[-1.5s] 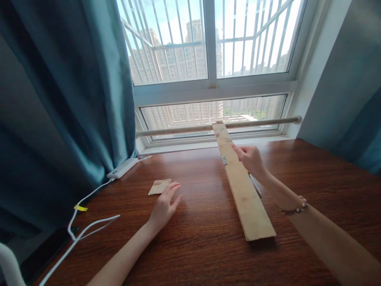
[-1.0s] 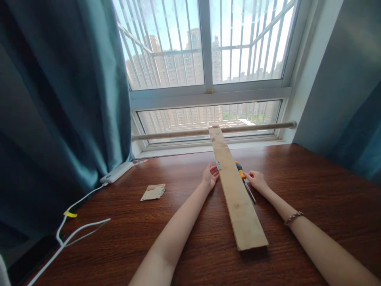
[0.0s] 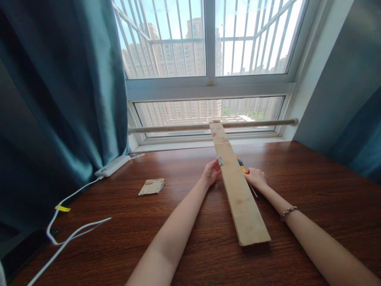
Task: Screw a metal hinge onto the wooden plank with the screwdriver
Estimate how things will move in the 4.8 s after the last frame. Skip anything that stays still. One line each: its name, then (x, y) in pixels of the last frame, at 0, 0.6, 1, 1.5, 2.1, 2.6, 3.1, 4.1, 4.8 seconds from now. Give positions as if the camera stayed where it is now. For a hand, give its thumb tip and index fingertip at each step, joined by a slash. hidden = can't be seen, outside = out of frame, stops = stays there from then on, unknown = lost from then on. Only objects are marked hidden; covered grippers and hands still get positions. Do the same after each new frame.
black and yellow screwdriver: (244, 171) (252, 169) (256, 162) (238, 142) (242, 144) (242, 143) (238, 140) (242, 140) (239, 141)
right hand: (240, 172)/(247, 177) (253, 165)/(252, 173) (259, 158)/(256, 165) (242, 143)/(245, 144) (244, 145)/(248, 147) (243, 144)/(242, 146) (239, 150)/(238, 145) (239, 142)/(245, 148) (239, 144)/(245, 150)

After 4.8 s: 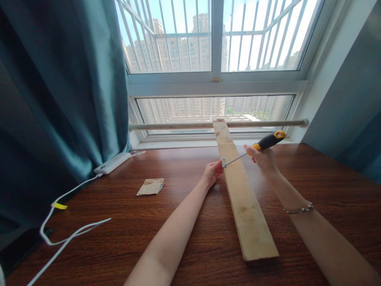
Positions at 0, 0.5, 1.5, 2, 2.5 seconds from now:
right hand: (245, 145)/(252, 153) (243, 147)/(246, 150) (242, 153)/(242, 150) (241, 149)/(244, 149) (243, 146)/(246, 147)

